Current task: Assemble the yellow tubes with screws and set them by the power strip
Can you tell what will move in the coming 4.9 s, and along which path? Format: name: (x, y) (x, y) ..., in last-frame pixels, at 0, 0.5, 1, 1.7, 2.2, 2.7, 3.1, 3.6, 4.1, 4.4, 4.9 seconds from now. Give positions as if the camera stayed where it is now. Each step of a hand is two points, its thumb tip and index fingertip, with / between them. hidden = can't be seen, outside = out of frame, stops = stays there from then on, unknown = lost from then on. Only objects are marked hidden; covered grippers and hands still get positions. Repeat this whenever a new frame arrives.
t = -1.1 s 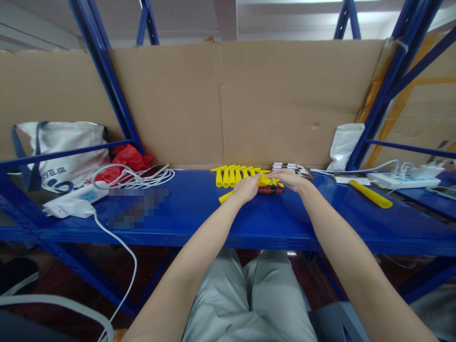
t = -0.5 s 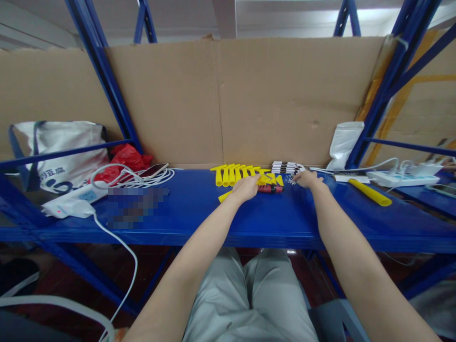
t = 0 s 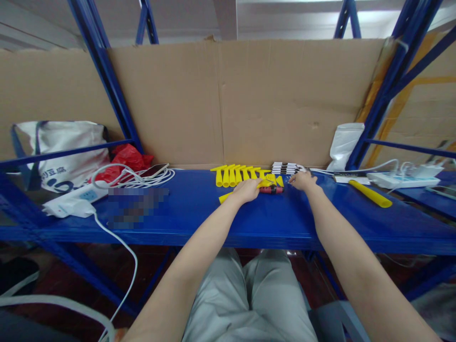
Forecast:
right hand: (291, 182)/(288, 182) (289, 181)/(286, 182) (289, 181)/(286, 182) (287, 182)/(285, 184) (287, 183)/(284, 184) (264, 174)/(266, 172) (262, 178)/(263, 173) (262, 178)/(264, 170) (261, 176)/(261, 171) (262, 175)/(264, 173) (273, 196)/(279, 193)

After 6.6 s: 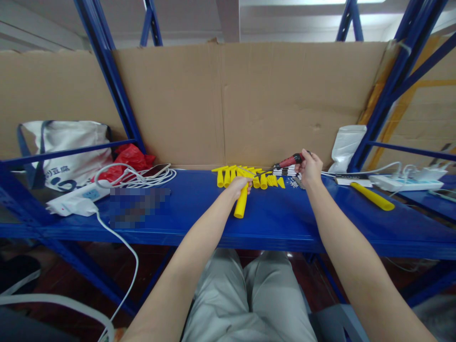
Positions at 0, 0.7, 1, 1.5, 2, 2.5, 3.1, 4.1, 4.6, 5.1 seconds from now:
right hand: (301, 146)/(306, 155) (298, 151)/(298, 153) (296, 152)/(297, 152) (296, 146)/(295, 152) (296, 147)/(301, 155) (297, 145)/(297, 154) (298, 145)/(297, 154) (296, 147)/(299, 154) (298, 146)/(297, 153) (298, 147)/(301, 156)

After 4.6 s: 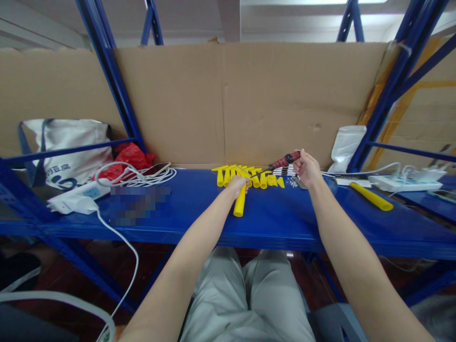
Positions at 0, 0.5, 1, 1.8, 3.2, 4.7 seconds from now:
red and black screwdriver: (281, 161) (282, 162) (282, 163) (281, 165) (282, 163) (258, 191)
right hand: (298, 146)/(297, 152) (297, 147)/(301, 156) (297, 148)/(297, 154) (300, 145)/(294, 154) (295, 146)/(299, 157) (266, 189)/(274, 190)

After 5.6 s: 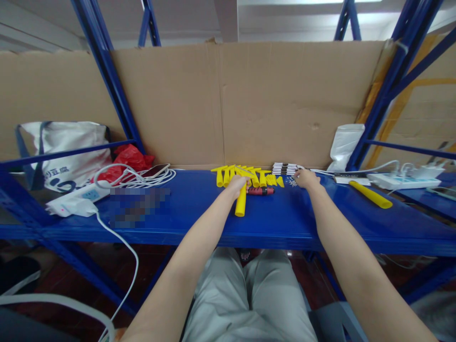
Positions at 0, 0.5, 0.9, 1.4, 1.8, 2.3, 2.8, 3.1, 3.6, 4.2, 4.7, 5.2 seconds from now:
yellow scraper with tube handle: (242, 193) (245, 190) (246, 190) (246, 191) (247, 191) (249, 189) stops
left hand: (250, 179)/(249, 178) (254, 179)/(250, 171) (254, 182)/(255, 169) (254, 183)/(255, 171) (252, 185)/(255, 174) (255, 184)/(262, 175) (256, 184)/(263, 175) (256, 184)/(263, 176) (257, 183)/(263, 174) (252, 186)/(263, 174) (252, 183)/(262, 167) (259, 183)/(256, 164)
right hand: (295, 179)/(293, 176) (294, 182)/(287, 181) (290, 184)/(285, 180) (287, 183)/(285, 184) (285, 184)/(283, 184) (266, 176)/(266, 177) (266, 177)/(266, 178) (265, 177)/(267, 172) (265, 177)/(266, 176) (265, 175)/(267, 178) (278, 169)/(276, 171) (292, 185)/(291, 185)

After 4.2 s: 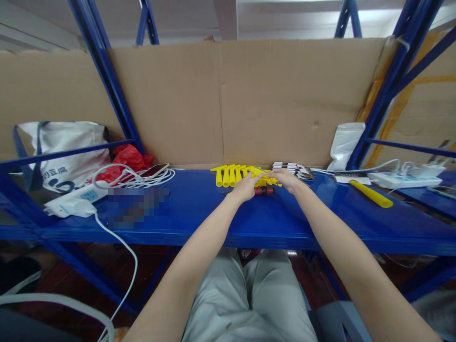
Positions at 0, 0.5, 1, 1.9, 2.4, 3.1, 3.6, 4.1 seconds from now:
left hand: (252, 185)/(263, 173) (252, 183)/(261, 167) (258, 182)/(256, 164) (260, 181)/(256, 166) (261, 180)/(256, 165) (262, 184)/(261, 168) stops
right hand: (265, 175)/(267, 177) (278, 169)/(276, 171) (292, 184)/(291, 184) (288, 183)/(286, 184) (286, 183)/(285, 184) (273, 168)/(271, 170) (266, 174)/(266, 175) (265, 171)/(269, 174)

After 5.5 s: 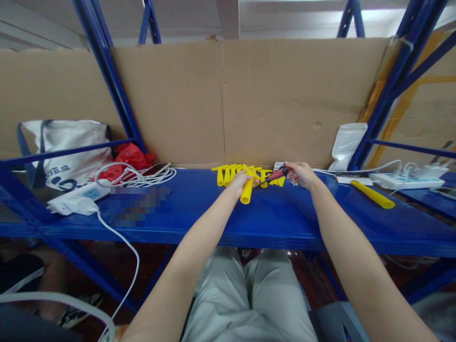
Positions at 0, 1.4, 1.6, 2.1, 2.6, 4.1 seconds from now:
red and black screwdriver: (274, 176) (294, 162) (294, 162) (291, 160) hidden (282, 155)
left hand: (254, 176)/(250, 167) (258, 184)/(258, 172) (259, 184)/(258, 173) (258, 183)/(258, 172) (256, 180)/(253, 169) (251, 178)/(247, 166)
right hand: (283, 162)/(285, 168) (314, 145)/(312, 157) (314, 146)/(312, 157) (309, 144)/(306, 152) unknown

